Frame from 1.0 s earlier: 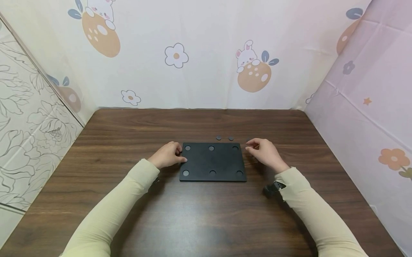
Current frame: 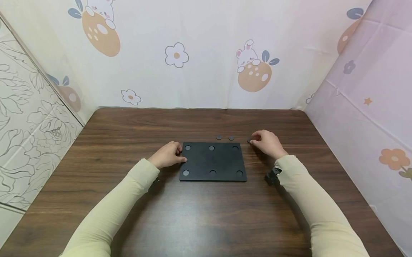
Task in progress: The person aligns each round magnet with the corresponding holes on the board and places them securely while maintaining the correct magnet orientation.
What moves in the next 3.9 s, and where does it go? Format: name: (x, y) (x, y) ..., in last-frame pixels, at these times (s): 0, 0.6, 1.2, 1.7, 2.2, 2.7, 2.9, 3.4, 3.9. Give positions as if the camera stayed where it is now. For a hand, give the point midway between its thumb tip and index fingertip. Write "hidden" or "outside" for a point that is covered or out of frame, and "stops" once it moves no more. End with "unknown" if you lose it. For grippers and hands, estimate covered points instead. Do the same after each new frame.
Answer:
small round dark gray magnet: (249, 141) (248, 141) (249, 141) (249, 142) (245, 140) (235, 143) (232, 145) (224, 152) (217, 159)
right hand: (258, 139) (258, 141) (258, 142) (258, 141) (253, 141) (244, 145) (240, 147) (232, 154) (225, 161)

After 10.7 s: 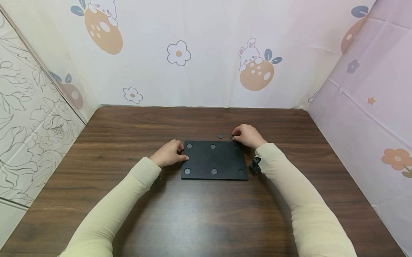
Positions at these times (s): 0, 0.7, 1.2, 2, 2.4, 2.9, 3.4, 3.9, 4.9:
small round dark gray magnet: (233, 136) (234, 137) (235, 138) (236, 142) (236, 145) stops
right hand: (240, 137) (241, 138) (243, 138) (243, 142) (243, 146) (243, 147) (243, 147) (243, 147) (241, 140)

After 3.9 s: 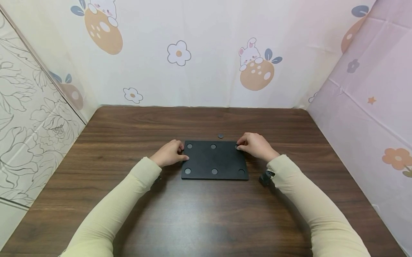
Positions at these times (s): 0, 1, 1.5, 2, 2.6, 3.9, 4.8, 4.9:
right hand: (244, 147) (241, 140) (235, 134) (229, 130) (226, 129) (227, 136) stops

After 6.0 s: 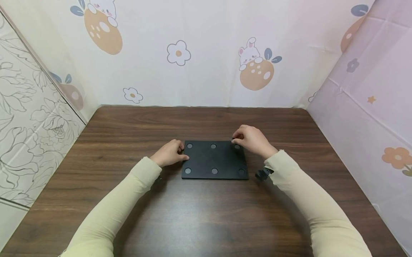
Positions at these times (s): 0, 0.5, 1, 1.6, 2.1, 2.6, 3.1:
small round dark gray magnet: (232, 141) (237, 147) (240, 155) (241, 164) (241, 169) stops
right hand: (239, 141) (244, 149) (247, 158) (248, 167) (248, 172) stops

